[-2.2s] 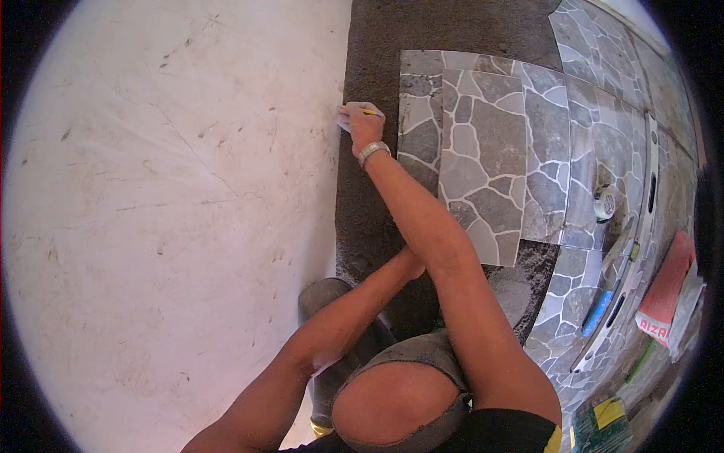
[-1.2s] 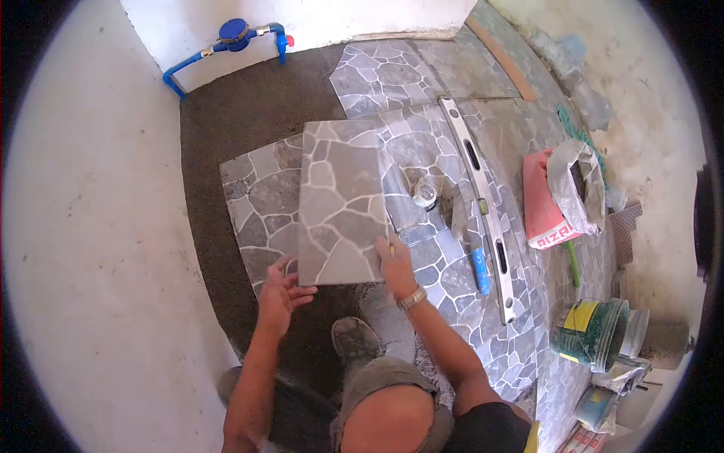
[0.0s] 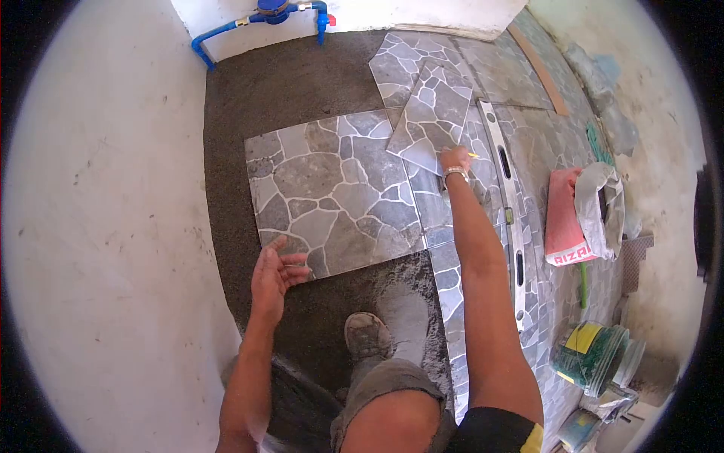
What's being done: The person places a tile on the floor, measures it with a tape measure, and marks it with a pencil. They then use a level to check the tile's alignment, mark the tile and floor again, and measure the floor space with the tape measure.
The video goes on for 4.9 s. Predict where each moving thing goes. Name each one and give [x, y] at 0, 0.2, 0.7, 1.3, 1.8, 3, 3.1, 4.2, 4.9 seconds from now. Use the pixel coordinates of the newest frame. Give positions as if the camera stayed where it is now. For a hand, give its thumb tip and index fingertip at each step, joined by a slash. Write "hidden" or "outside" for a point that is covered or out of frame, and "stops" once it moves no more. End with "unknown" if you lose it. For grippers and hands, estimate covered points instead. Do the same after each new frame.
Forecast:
wide rectangular stone-pattern tile: [431, 117] [430, 116] [431, 110] [452, 110] stops
yellow pencil: [472, 155] [472, 153] [435, 141] [475, 189] [507, 258] hidden hidden hidden hidden
tape measure: hidden hidden hidden [453, 192] [271, 270] hidden hidden hidden hidden
left hand: [269, 249]/[284, 240] [269, 249]/[284, 239] [273, 249]/[288, 240] [286, 251]/[301, 243] [256, 251]/[276, 249] unknown
right hand: [442, 149]/[452, 154] [447, 152]/[452, 153] [418, 159]/[423, 149] [436, 205]/[455, 188] [478, 261]/[493, 246] unknown

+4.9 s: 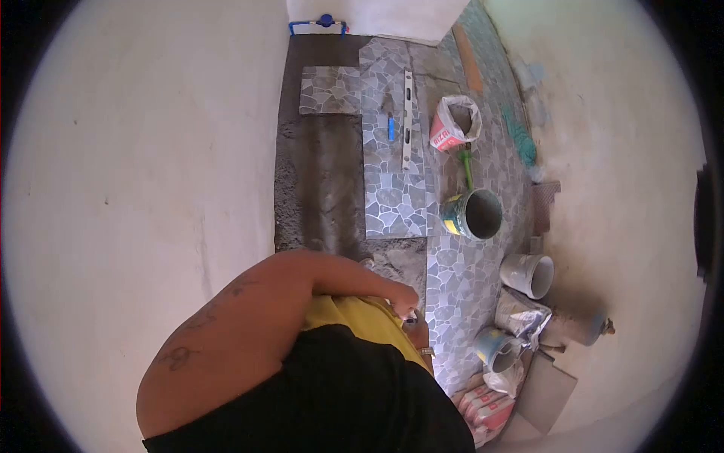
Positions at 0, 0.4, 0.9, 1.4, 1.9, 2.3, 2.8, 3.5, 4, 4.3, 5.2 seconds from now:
yellow pencil: hidden hidden [418, 296] [430, 297] hidden hidden hidden [534, 335] [545, 309] [585, 294] [557, 292]
tape measure: [412, 316] [406, 324] [408, 309] [416, 312] [412, 314] [380, 287] [337, 250] [397, 243] [504, 243] [573, 289] [565, 295]
left hand: [402, 324]/[401, 312] [398, 330]/[399, 325] [393, 314]/[396, 307] [406, 304]/[410, 300] [408, 302]/[412, 300] [407, 266]/[400, 261] [339, 256]/[330, 260] [407, 231]/[406, 233] [511, 244]/[507, 239] [578, 287]/[571, 286] [536, 245]/[533, 244]
right hand: [398, 324]/[412, 311] [392, 323]/[399, 314] [394, 312]/[408, 295] [406, 314]/[420, 296] [400, 315]/[404, 298] [405, 315]/[403, 306] [442, 287]/[441, 283] [527, 340]/[532, 331] [539, 312]/[538, 308] [575, 286]/[577, 285] [561, 291]/[559, 289]

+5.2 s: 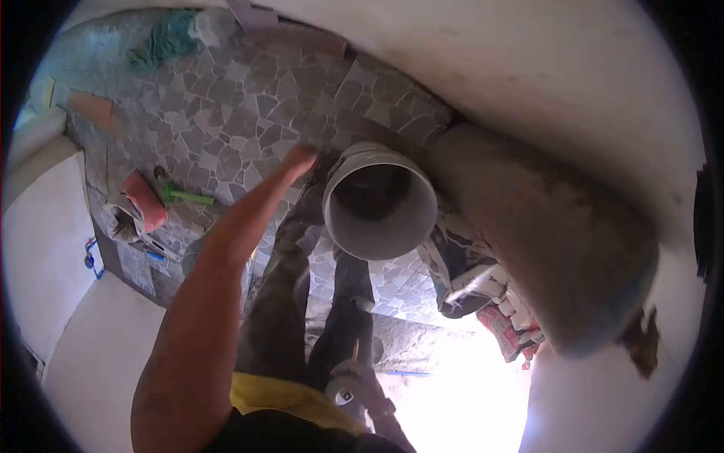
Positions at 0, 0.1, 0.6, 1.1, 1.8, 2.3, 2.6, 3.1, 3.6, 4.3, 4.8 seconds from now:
yellow pencil: [356, 351] [356, 329] [405, 142] [380, 114] [390, 170] [389, 182] [383, 181] [371, 170] [374, 181] [381, 213] [395, 218]
tape measure: [343, 394] [343, 372] [395, 181] [372, 163] [367, 210] [363, 222] [357, 219] [348, 203] [350, 211] [354, 241] [366, 248]
narrow stone-pattern tile strip: [388, 125] [388, 125] [380, 121] [364, 99] [264, 73] [273, 65] [282, 57] [293, 50] hidden hidden hidden
left hand: [319, 153]/[314, 157] [334, 121]/[328, 113] [341, 98]/[334, 96] [348, 104]/[347, 101] [198, 88]/[201, 88] [221, 69]/[220, 72] [232, 53]/[230, 56] [236, 34]/[235, 39] [250, 24]/[249, 23] [353, 96]/[343, 88] [340, 104]/[340, 102]
right hand: [340, 377]/[336, 370] [341, 358]/[335, 352] [398, 163]/[394, 155] [371, 136]/[370, 132] [371, 187]/[368, 182] [369, 197]/[366, 194] [363, 196]/[361, 193] [353, 185]/[351, 183] [354, 196]/[352, 192] [362, 224]/[358, 216] [373, 231]/[370, 223]

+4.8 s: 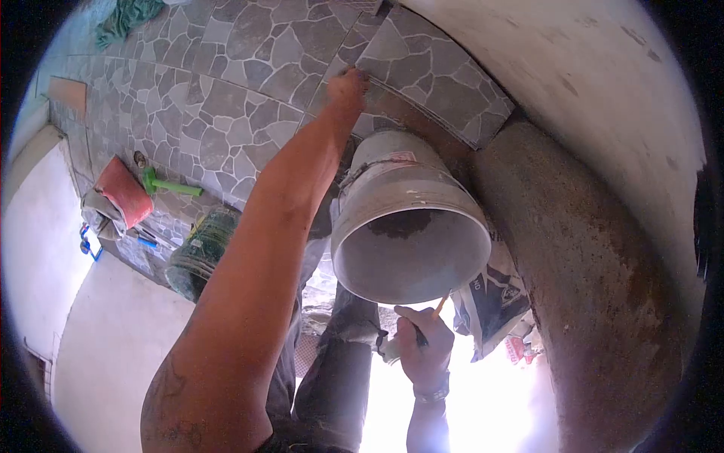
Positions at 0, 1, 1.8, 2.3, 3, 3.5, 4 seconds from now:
yellow pencil: [439, 307] [435, 292] [432, 279] [437, 283] [434, 322] outside hidden
tape measure: [391, 350] [387, 339] [381, 333] [385, 335] [377, 374] outside hidden
cut stone-pattern tile, brownish gray: [436, 75] [439, 73] [437, 76] [438, 75] [448, 77] [243, 157] [230, 409]
left hand: [362, 74]/[361, 71] [373, 58]/[364, 65] [367, 71]/[362, 72] [366, 71]/[364, 70] [415, 69]/[408, 64] [197, 241]/[203, 212] [244, 443]/[245, 431]
right hand: [404, 322]/[402, 310] [399, 310]/[393, 298] [394, 302]/[389, 290] [399, 305]/[394, 293] [391, 345]/[389, 331] outside/[402, 441] [420, 420]/[431, 415]

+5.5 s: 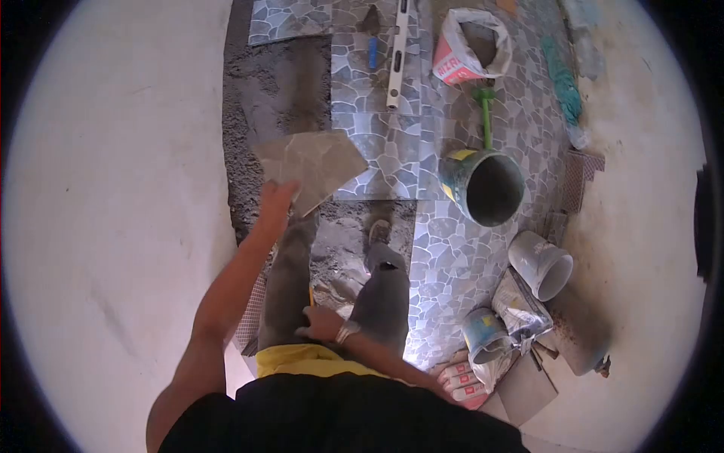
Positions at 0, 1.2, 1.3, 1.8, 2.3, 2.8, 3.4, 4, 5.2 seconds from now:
yellow pencil: [312, 298] [385, 163] [384, 164] [374, 163] [379, 163] [381, 164] [379, 163] [385, 165] [420, 177]
tape measure: hidden [373, 187] [374, 188] [367, 189] [371, 188] [372, 187] [377, 185] [384, 190] [405, 198]
cut stone-pattern tile, brownish gray: [312, 166] [326, 131] [326, 133] [340, 141] [351, 138] [352, 136] [355, 138] [359, 144] [389, 154]
cut stone-pattern tile, gray: hidden hidden hidden hidden hidden hidden hidden [332, 158] [349, 145]
left hand: [296, 183]/[297, 177] [319, 153]/[317, 144] [320, 155]/[318, 145] [338, 172]/[340, 166] [350, 175]/[355, 175] [350, 176]/[356, 178] [345, 182]/[350, 178] [341, 184]/[344, 183] [363, 193]/[362, 184]
right hand: [302, 329]/[311, 318] [371, 167]/[370, 170] [371, 168]/[370, 171] [359, 170]/[361, 169] [362, 172]/[366, 170] [365, 170]/[368, 172] [366, 170]/[372, 172] [373, 176]/[380, 180] [402, 183]/[406, 181]

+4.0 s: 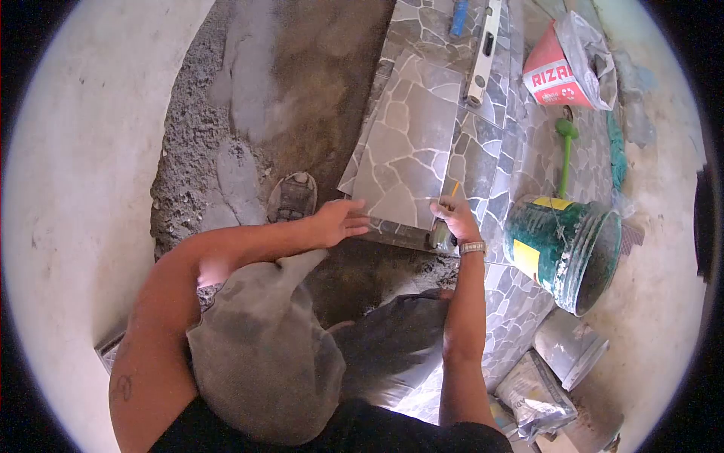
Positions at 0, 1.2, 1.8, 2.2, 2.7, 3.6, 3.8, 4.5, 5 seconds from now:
yellow pencil: [455, 190] [492, 225] [493, 220] [491, 204] [406, 123] [481, 75] [485, 67] [492, 77] [476, 80]
tape measure: [442, 236] [459, 254] [456, 249] [447, 227] [369, 145] [452, 80] [461, 75] [474, 82] [467, 88]
cut stone-pattern tile, brownish gray: [411, 142] [449, 174] [448, 172] [450, 166] stops
cut stone-pattern tile, gray: [358, 153] [397, 136] [397, 136] [398, 141] [402, 125] [400, 131] stops
left hand: [363, 207]/[365, 206] [401, 234]/[398, 216] [396, 232]/[399, 213] [363, 192]/[362, 162] [377, 155]/[372, 116] [381, 57]/[376, 51] [393, 38]/[390, 35] [402, 47]/[396, 44] [401, 48]/[398, 44]
right hand: [430, 205]/[437, 216] [461, 229]/[465, 227] [464, 223]/[466, 221] [467, 194]/[459, 193] [376, 135]/[372, 136] [441, 75]/[439, 72] [453, 71]/[453, 69] [486, 65]/[482, 73] [460, 88]/[462, 91]

